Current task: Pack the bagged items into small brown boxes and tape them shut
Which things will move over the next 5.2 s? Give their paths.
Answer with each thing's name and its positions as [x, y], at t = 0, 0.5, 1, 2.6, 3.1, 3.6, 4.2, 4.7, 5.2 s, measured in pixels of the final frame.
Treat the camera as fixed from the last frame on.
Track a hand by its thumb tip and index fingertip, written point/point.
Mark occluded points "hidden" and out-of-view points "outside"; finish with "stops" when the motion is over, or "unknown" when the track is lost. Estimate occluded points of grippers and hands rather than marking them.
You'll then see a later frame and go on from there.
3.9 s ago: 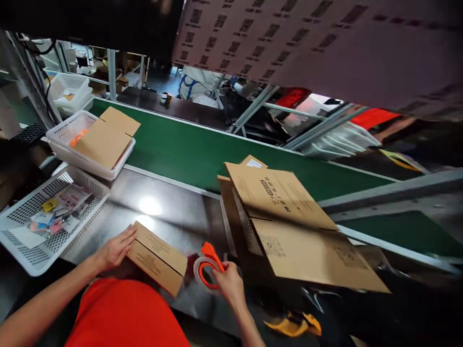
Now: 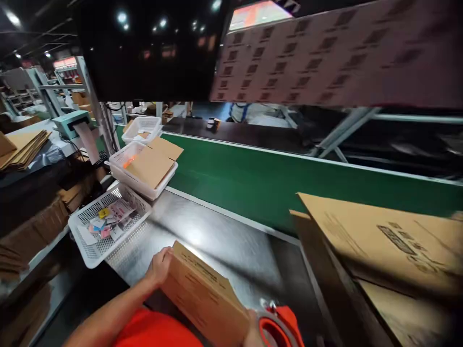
small brown printed box: [203, 297] [194, 278] [175, 281] [175, 281] [175, 281] [175, 281] [182, 294] [187, 292] [188, 294]
orange tape dispenser: [279, 328] [261, 317] [247, 309] hidden hidden [274, 330] stops
bunch of colorful bagged items: [110, 220] [110, 220] [104, 217] [116, 224] [112, 211] [175, 260] [172, 283] stops
small dark bagged item: hidden hidden hidden hidden hidden [132, 235] [133, 249] [134, 260] hidden
left hand: [168, 243]/[175, 251] [153, 251]/[155, 253] [118, 212]/[123, 210] [110, 233]/[110, 216] [109, 215]/[110, 203] [166, 269]/[178, 249] [159, 262]/[164, 265] [136, 267]/[138, 260] [114, 236]/[119, 224]

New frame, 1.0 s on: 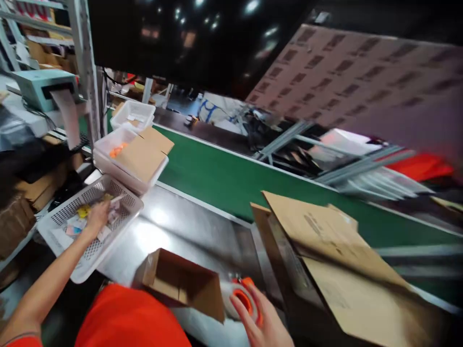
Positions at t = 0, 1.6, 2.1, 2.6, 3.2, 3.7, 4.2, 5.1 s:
bunch of colorful bagged items: [88, 218] [97, 220] [96, 208] [188, 268] [177, 286] [165, 282] [172, 287] [196, 297]
small dark bagged item: hidden hidden hidden [133, 242] [132, 255] [131, 266] hidden hidden
small clear bag with white sticker: hidden hidden hidden [95, 211] [95, 211] [95, 211] [93, 213] [187, 278]
small clear bag with white sticker: hidden hidden hidden [102, 229] [102, 229] [102, 229] [103, 229] [186, 285]
left hand: [108, 212]/[113, 208] [92, 233]/[91, 213] [93, 214]/[94, 199] [176, 278]/[190, 256] [163, 268]/[165, 267] [128, 270]/[129, 261] [98, 237]/[103, 222] [169, 283]/[176, 276]
right hand: [234, 291]/[239, 275] [103, 231]/[100, 209] [96, 208]/[95, 202] [182, 279]/[196, 260] [193, 307]/[187, 304] [177, 289]/[173, 281] [191, 288]/[184, 277] [205, 302]/[210, 283]

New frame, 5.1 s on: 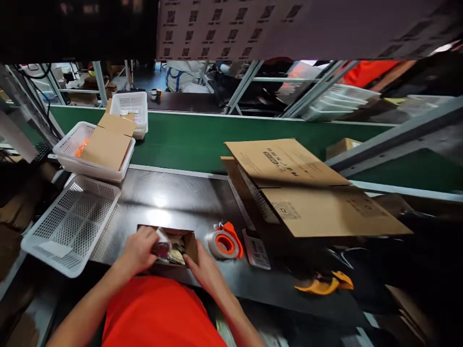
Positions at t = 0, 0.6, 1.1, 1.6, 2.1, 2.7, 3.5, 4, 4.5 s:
orange tape dispenser: [225, 242] [225, 242] [225, 242] [229, 240] [223, 246] [186, 253] [196, 252] [181, 248] [172, 248]
bunch of colorful bagged items: [172, 253] [155, 248] [163, 242] hidden hidden hidden hidden hidden hidden
left hand: [149, 250]/[153, 242] [140, 248]/[143, 234] [161, 257]/[160, 246] [149, 242]/[158, 237] [153, 243]/[160, 238] [152, 232]/[156, 234] [161, 234]/[160, 242] [136, 231]/[140, 239] [146, 221]/[147, 230]
right hand: [187, 255]/[191, 238] [167, 250]/[163, 243] [171, 267]/[173, 249] [217, 241]/[217, 232] [227, 244]/[222, 235] [197, 256]/[178, 248] [195, 262]/[180, 250] [179, 253]/[169, 242] [178, 256]/[165, 243]

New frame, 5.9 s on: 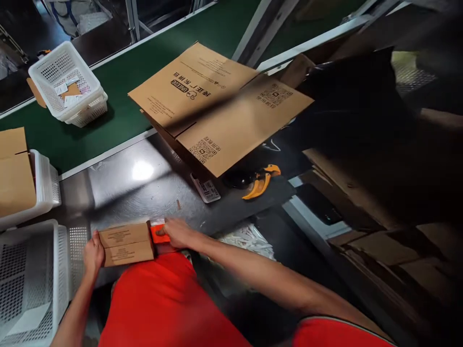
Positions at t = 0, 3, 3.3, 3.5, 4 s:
small brown printed box: [126, 244] [129, 230] stops
orange tape dispenser: [161, 232] hidden hidden [185, 222] [185, 222]
stack of white baskets with order items: [69, 85] hidden [100, 184] [66, 199] [74, 193]
white shipping label: [26, 319] hidden [23, 346] [34, 304] [86, 294]
left hand: [96, 231]/[102, 245] [44, 308]/[49, 296] [42, 326]/[41, 330] [34, 307]/[41, 304] [72, 288]/[86, 273]

